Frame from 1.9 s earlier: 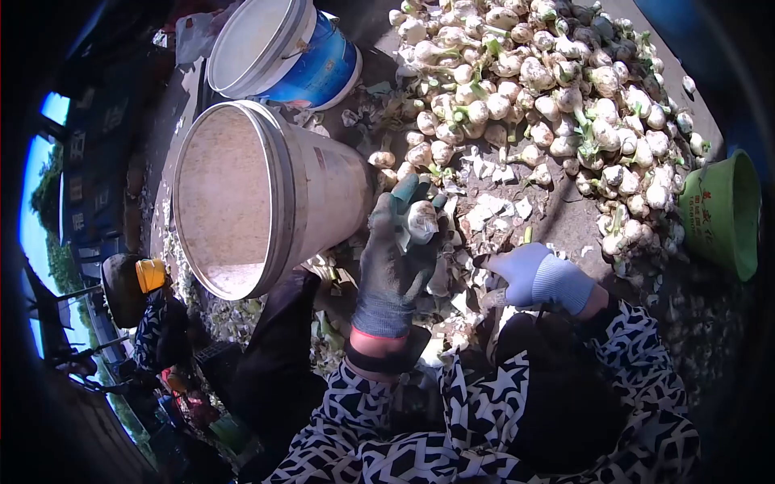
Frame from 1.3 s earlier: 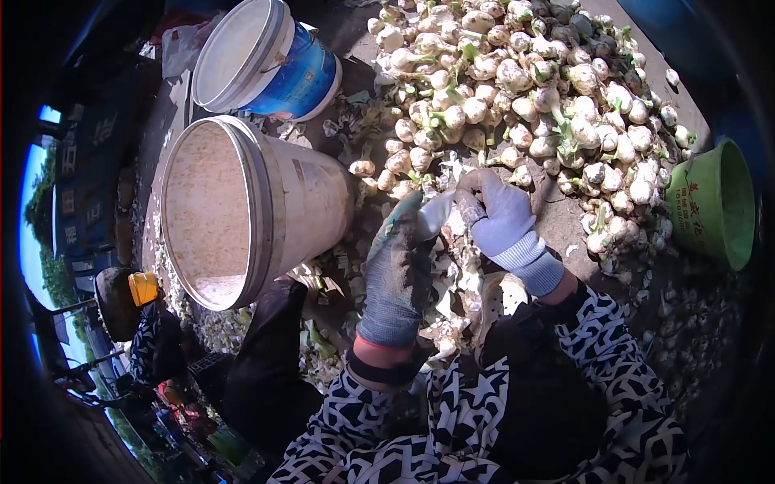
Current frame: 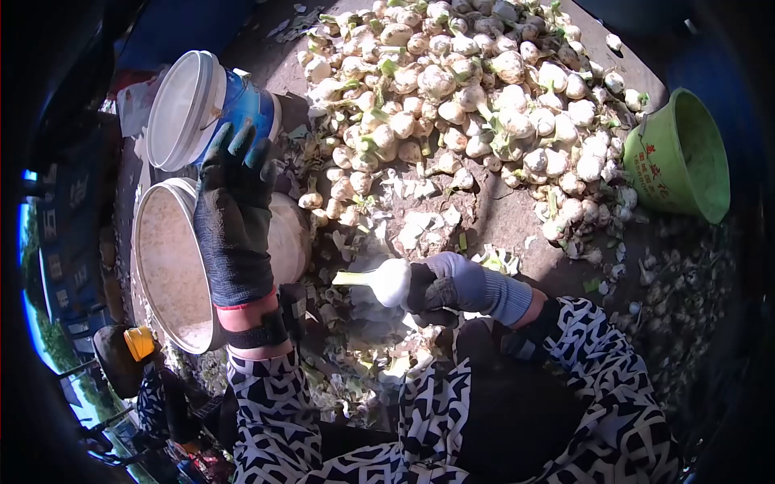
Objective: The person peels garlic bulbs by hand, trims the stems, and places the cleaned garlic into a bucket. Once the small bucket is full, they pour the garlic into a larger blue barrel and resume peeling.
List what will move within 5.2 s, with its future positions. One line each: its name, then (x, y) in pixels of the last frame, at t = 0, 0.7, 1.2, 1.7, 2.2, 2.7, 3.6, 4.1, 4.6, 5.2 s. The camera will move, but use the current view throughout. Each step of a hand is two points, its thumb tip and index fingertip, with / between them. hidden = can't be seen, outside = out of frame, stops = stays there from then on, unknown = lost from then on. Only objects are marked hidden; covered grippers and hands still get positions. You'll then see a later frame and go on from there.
garlic bulb: (390, 282) (122, 119) hidden hidden hidden hidden hidden hidden hidden hidden
garlic bulb: hidden hidden (429, 218) (393, 234) (377, 245) (355, 249) (356, 261) (137, 133) hidden hidden
garlic bulb: hidden hidden hidden hidden hidden hidden hidden (443, 160) (412, 216) (384, 262)
left hand: (209, 163)/(228, 126) (129, 172)/(163, 140) (432, 238)/(411, 206) (400, 251)/(384, 222) (363, 242)/(369, 228) (328, 239)/(351, 213) (338, 255)/(349, 222) (186, 189)/(220, 148) (421, 237)/(392, 206) (369, 234)/(389, 234)
right hand: (418, 302)/(404, 299) (459, 213)/(450, 195) (438, 220)/(428, 200) (417, 233)/(408, 217) (395, 253)/(382, 244) (447, 288)/(447, 281) (437, 268)/(433, 264) (453, 187)/(450, 179) (427, 217)/(420, 205) (401, 257)/(398, 264)

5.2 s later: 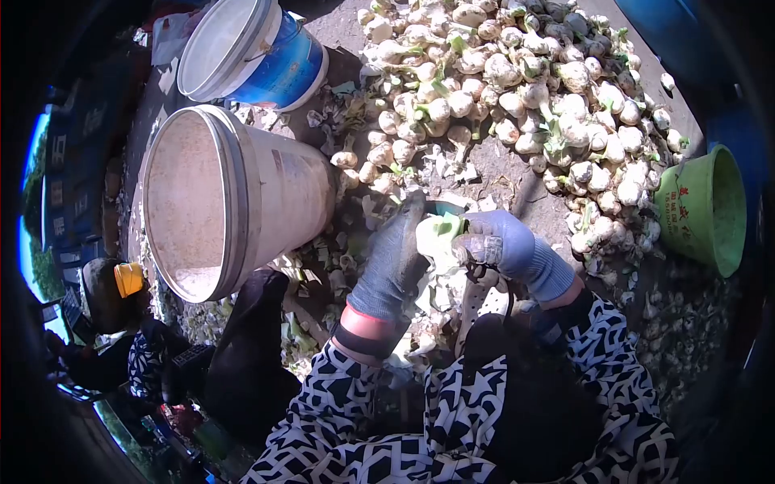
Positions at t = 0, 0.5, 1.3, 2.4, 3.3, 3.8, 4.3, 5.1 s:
garlic bulb: (434, 236) (403, 222) (232, 28) hidden hidden hidden hidden hidden
garlic bulb: hidden hidden (444, 89) (417, 205) (367, 195) (185, 36) hidden hidden
garlic bulb with green stem: hidden hidden hidden hidden hidden (459, 136) (418, 184) (417, 209)
left hand: (427, 203)/(440, 209) (381, 199)/(401, 189) (369, 148)/(370, 136) (415, 210)/(410, 182) (345, 177)/(361, 152) (222, 94)/(271, 71) (440, 199)/(418, 164) (400, 164)/(425, 174)
right hand: (456, 235)/(449, 241) (480, 247)/(469, 259) (440, 113)/(437, 102) (438, 206)/(434, 212) (517, 370)/(505, 361) (462, 159)/(459, 157) (450, 171)/(441, 156) (441, 223)/(428, 216)

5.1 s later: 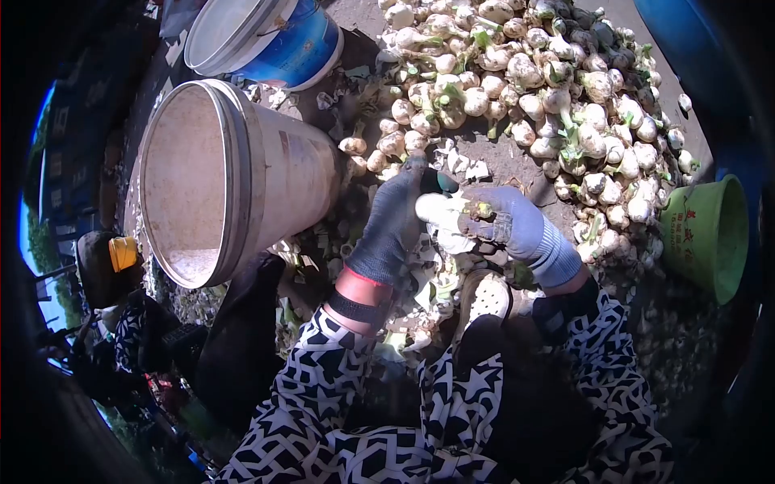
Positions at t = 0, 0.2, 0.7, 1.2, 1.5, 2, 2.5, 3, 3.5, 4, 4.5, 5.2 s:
garlic bulb with green stem: (432, 208) (433, 207) (428, 225) (430, 227) (433, 229) (408, 237) (385, 230) (402, 195) (439, 208) (427, 211) (298, 64) hidden
small garlic bulb: hidden hidden hidden hidden hidden hidden hidden (469, 217) (443, 186) (444, 205) (300, 47) hidden
left hand: (419, 159)/(444, 172) (409, 136)/(448, 163) (427, 213)/(432, 190) (448, 219)/(446, 202) (441, 210)/(463, 185) (393, 201)/(429, 169) (356, 176)/(411, 141) (381, 176)/(413, 150) (458, 213)/(439, 188) (410, 184)/(448, 206) (262, 70)/(321, 60) (485, 190)/(454, 132)
right hand: (456, 225)/(442, 216) (456, 222)/(432, 214) (488, 218)/(478, 215) (463, 230)/(455, 220) (437, 225)/(443, 222) (452, 244)/(446, 242) (443, 330)/(436, 320) (467, 220)/(454, 225) (440, 208)/(460, 190) (487, 194)/(482, 179) (477, 166)/(483, 150) (482, 155)/(483, 158)

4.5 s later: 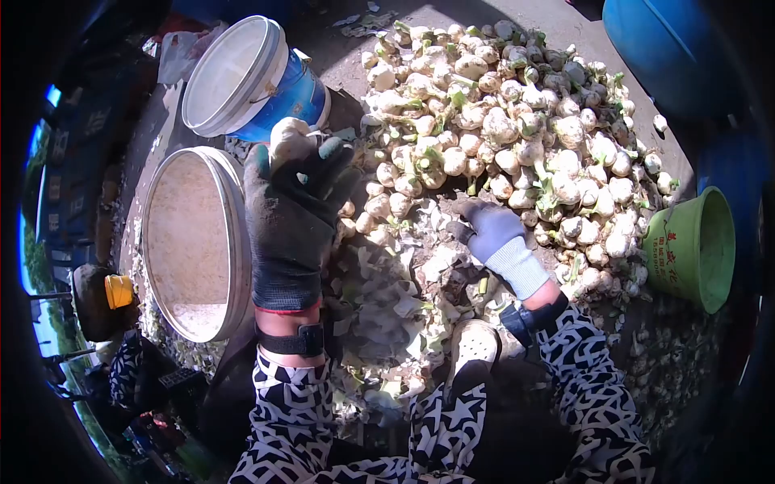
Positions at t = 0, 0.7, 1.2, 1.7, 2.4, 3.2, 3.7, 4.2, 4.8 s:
large garlic bulb: hidden (440, 231) (421, 267) (375, 264) (355, 274) (144, 248) hidden hidden hidden
garlic bulb: hidden hidden hidden hidden hidden hidden (395, 257) (412, 269) (405, 283)
left hand: (257, 154)/(309, 142) (459, 256)/(430, 204) (413, 255)/(417, 246) (347, 233)/(375, 224) (336, 246)/(370, 217) (136, 276)/(180, 208) (415, 274)/(395, 240) (419, 282)/(407, 246) (388, 275)/(397, 260)
right hand: (456, 228)/(461, 212) (457, 222)/(459, 223) (453, 281)/(444, 272) (514, 349)/(497, 335) (451, 383)/(445, 374) (401, 220)/(399, 190) (439, 266)/(435, 230) (436, 264)/(433, 260) (445, 282)/(422, 268)

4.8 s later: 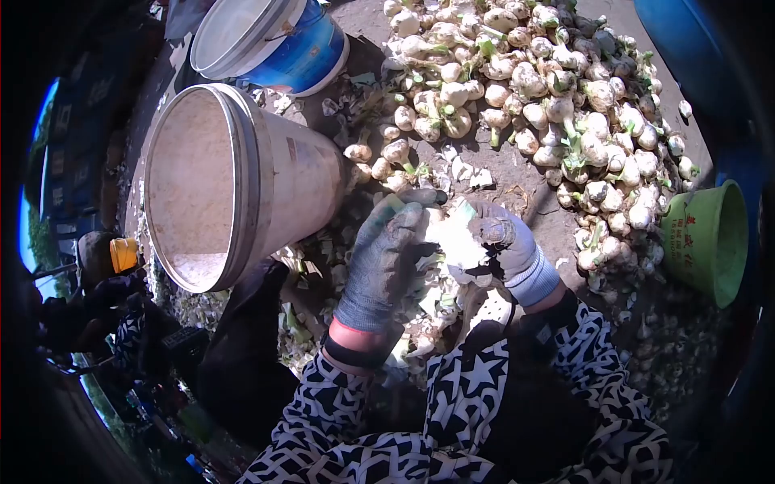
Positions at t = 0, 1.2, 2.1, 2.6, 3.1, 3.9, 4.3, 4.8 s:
garlic bulb: (430, 226) (393, 226) (396, 203) outside hidden hidden hidden hidden
garlic bulb: hidden hidden hidden (393, 145) (429, 186) (430, 214) (381, 239) (324, 230)
left hand: (414, 214)/(423, 199) (383, 205)/(393, 175) (367, 192)/(386, 179) (212, 61)/(253, 39) (445, 209)/(415, 162) (417, 189)/(422, 183) (382, 216)/(392, 195) (307, 212)/(313, 181)
right hand: (473, 228)/(448, 212) (452, 286)/(458, 284) (462, 246)/(462, 242) (403, 158)/(394, 145) (444, 185)/(446, 170) (451, 212)/(431, 203) (497, 249)/(472, 254) (456, 282)/(461, 268)

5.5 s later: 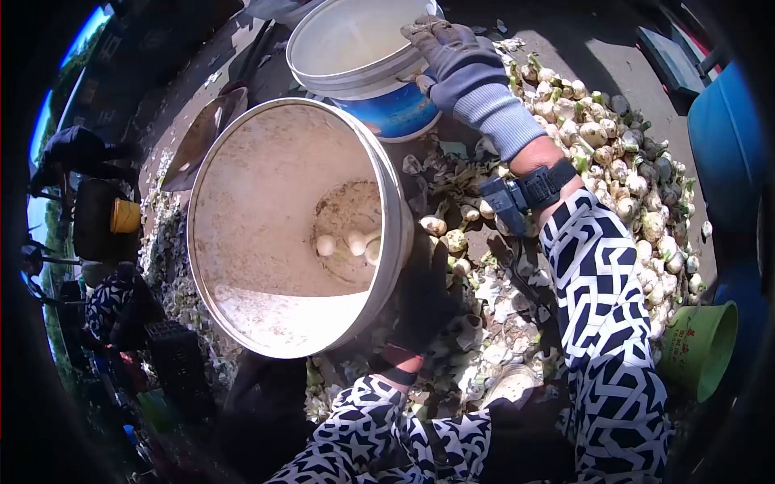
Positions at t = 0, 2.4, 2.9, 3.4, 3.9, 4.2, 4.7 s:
blue and white plastic bucket: (367, 60) (419, 117) stops
garlic bulb: hidden (533, 364) (520, 373) (491, 355) (489, 333) (486, 308) hidden
left hand: (454, 279)/(443, 247) (550, 370)/(539, 343) (529, 367)/(549, 338) (493, 325)/(524, 311) (474, 310)/(493, 303) (483, 280)/(504, 269) (462, 305)/(457, 274)
right hand: (425, 81)/(416, 40) (539, 364)/(527, 352) (518, 409)/(519, 399) (524, 390)/(524, 380) (500, 358)/(509, 341) (503, 355)/(500, 346) (482, 289)/(482, 281)

